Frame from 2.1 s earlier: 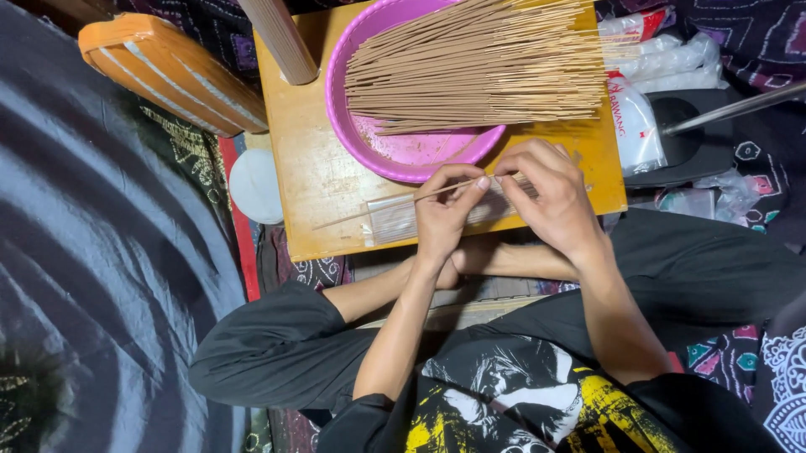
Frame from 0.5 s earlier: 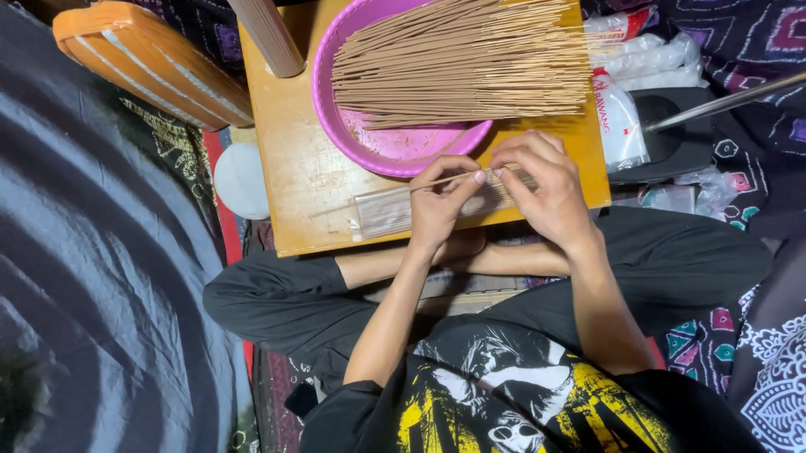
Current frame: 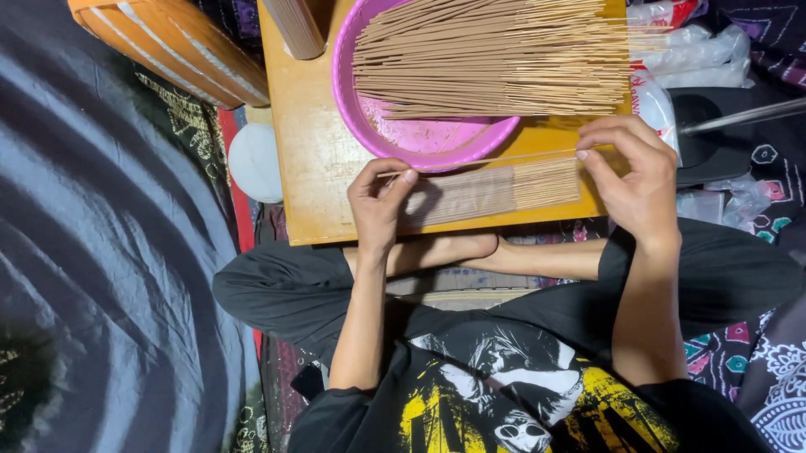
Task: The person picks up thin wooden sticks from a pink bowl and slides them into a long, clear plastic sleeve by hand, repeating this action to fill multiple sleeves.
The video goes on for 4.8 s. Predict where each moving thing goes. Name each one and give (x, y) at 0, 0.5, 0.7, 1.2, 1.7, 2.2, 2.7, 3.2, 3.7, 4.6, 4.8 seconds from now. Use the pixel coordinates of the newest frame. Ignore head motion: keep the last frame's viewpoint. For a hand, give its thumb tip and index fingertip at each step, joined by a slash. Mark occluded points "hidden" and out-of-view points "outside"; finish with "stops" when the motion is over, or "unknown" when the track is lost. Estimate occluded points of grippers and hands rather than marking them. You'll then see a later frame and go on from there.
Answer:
thin wooden incense stick: (485, 161) (458, 178) (439, 184) (497, 168) (452, 184) (466, 167) (532, 120) (438, 179) (474, 168) (480, 89) (492, 98)
left hand: (413, 177)/(405, 165) (468, 182)/(457, 171) (510, 182)/(501, 169) (417, 179)/(408, 173) (509, 194)/(494, 164) (456, 170)/(450, 162) (397, 162)/(398, 171) (502, 180)/(495, 168) (465, 174)/(458, 166) (521, 177)/(510, 173) (515, 161)/(509, 156)
right hand: (582, 155)/(583, 148) (545, 169)/(538, 165) (523, 174)/(516, 170) (591, 159)/(585, 157) (542, 170)/(536, 168) (566, 160)/(561, 161) (615, 150)/(612, 144) (539, 170)/(534, 166) (557, 165)/(549, 163) (513, 189)/(508, 181) (509, 199)/(503, 191)

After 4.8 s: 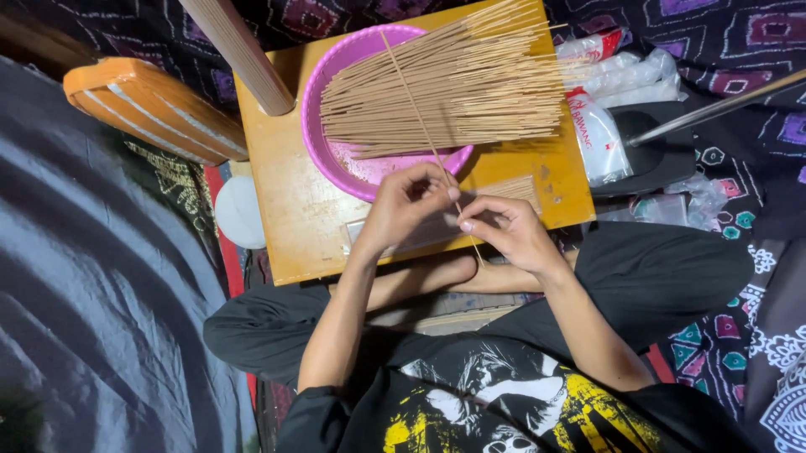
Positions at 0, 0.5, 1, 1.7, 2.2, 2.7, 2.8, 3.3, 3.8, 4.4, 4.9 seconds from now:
thin wooden incense stick: (431, 145) (437, 151) (388, 181) (381, 231) (375, 243) (441, 214) (449, 213) (571, 185) (591, 195) (539, 204) (490, 206)
left hand: (457, 195)/(452, 192) (391, 109)/(387, 109) (454, 192)/(449, 186) (451, 223)/(445, 213) (445, 239)/(440, 231) (371, 222)/(369, 219) (364, 220)/(367, 220) (495, 215)/(492, 204) (505, 205)/(501, 200) (421, 241)/(420, 225) (425, 246)/(426, 217)
right hand: (463, 229)/(457, 223) (492, 208)/(489, 203) (470, 200)/(464, 197) (460, 218)/(449, 217) (463, 239)/(451, 238) (535, 205)/(529, 205) (544, 202)/(538, 204) (668, 189)/(661, 177) (696, 191)/(688, 182) (622, 189)/(614, 183) (579, 193)/(572, 188)

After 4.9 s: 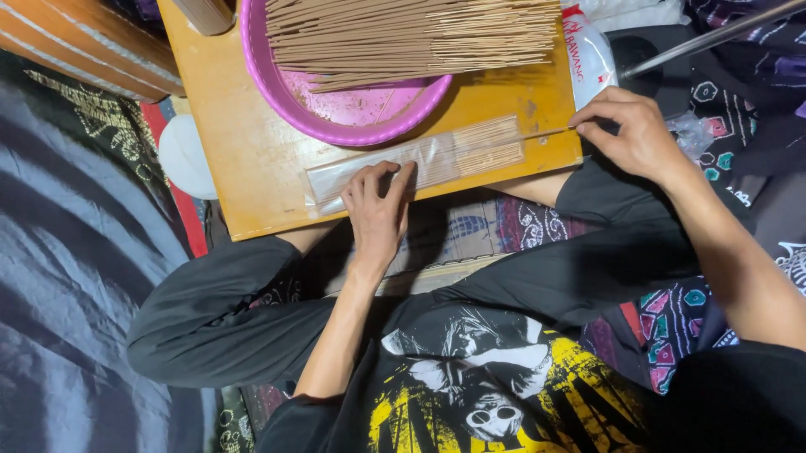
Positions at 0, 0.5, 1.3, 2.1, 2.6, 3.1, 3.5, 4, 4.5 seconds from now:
thin wooden incense stick: (481, 145) (503, 138) (478, 142) (422, 161) hidden hidden hidden hidden hidden
left hand: (408, 193)/(409, 161) (404, 196)/(403, 164) (403, 202)/(401, 169) (407, 201)/(405, 171) (404, 197)/(409, 173) (407, 197)/(412, 173) (404, 197)/(411, 174) (424, 201)/(394, 157) (427, 204)/(398, 158)
right hand: (583, 129)/(576, 123) (594, 123)/(594, 108) (569, 132)/(562, 124) (521, 146)/(516, 137) (527, 140)/(517, 122) (526, 134)/(523, 109) (531, 131)/(525, 105) (531, 137)/(533, 91) (456, 115)/(447, 110)

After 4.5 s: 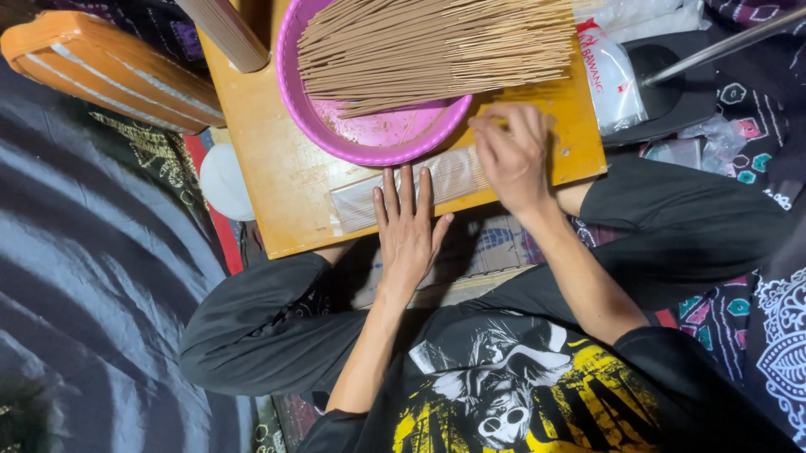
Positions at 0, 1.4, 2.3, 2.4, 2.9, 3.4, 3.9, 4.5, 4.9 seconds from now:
thin wooden incense stick: hidden (362, 113) (409, 107) (409, 105) (391, 87) (391, 64) (412, 111) (412, 45) (411, 95)
left hand: (452, 214)/(422, 170) (424, 117)/(423, 108) (305, 74)/(310, 73) (299, 74)/(304, 73) (402, 86)/(395, 90) (420, 95)/(410, 94) outside (447, 119)/(442, 117) (380, 29)/(372, 21)
right hand: (478, 128)/(469, 123) (464, 137)/(453, 138) (499, 134)/(492, 125) (505, 131)/(496, 123) (462, 131)/(459, 126) (448, 149)/(438, 145) (470, 180)/(460, 175) (444, 142)/(443, 129) (452, 175)/(448, 163)

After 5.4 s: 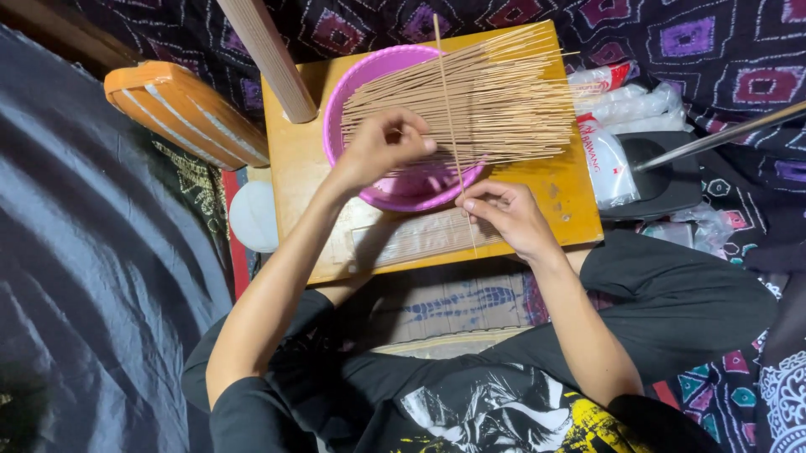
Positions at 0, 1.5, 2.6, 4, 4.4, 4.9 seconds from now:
thin wooden incense stick: (453, 136) (462, 127) (433, 166) (430, 145) (442, 162) (432, 159)
left hand: (429, 152)/(428, 133) (442, 216)/(446, 212) (421, 218)/(432, 216) (431, 205)/(442, 203) (439, 213)/(449, 211) (435, 208)/(449, 206)
right hand: (463, 207)/(459, 200) (441, 181)/(441, 172) (534, 29)/(526, 18) (427, 161)/(427, 159) (442, 97)/(440, 97) (439, 119)/(431, 120)

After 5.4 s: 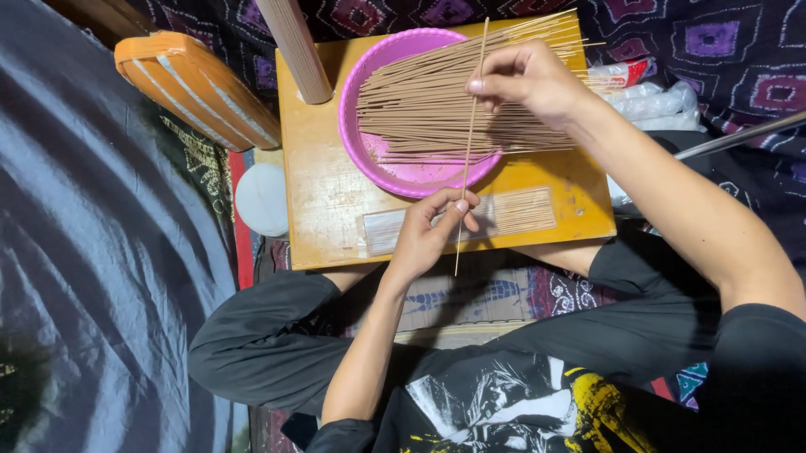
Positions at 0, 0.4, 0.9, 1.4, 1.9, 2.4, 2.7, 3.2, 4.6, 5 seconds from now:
thin wooden incense stick: (470, 145) (455, 144) (463, 144) (473, 155) (477, 150) (454, 138) (483, 151) (490, 131) (503, 146) (502, 154)
left hand: (464, 204)/(479, 198) (453, 199)/(473, 197) (462, 203)/(478, 203) (467, 211)/(486, 213) (472, 212)/(488, 215) (465, 201)/(483, 208) (465, 215)/(481, 219) (431, 191)/(436, 190) (411, 167)/(419, 163) (438, 176)/(448, 172)
right hand: (473, 86)/(476, 87) (476, 104)/(467, 93) (461, 120)/(467, 119) (476, 112)/(475, 110) (481, 105)/(478, 99) (455, 185)/(455, 178) (494, 115)/(489, 107) (511, 110)/(509, 97) (571, 133)/(570, 122) (526, 153)/(526, 144)

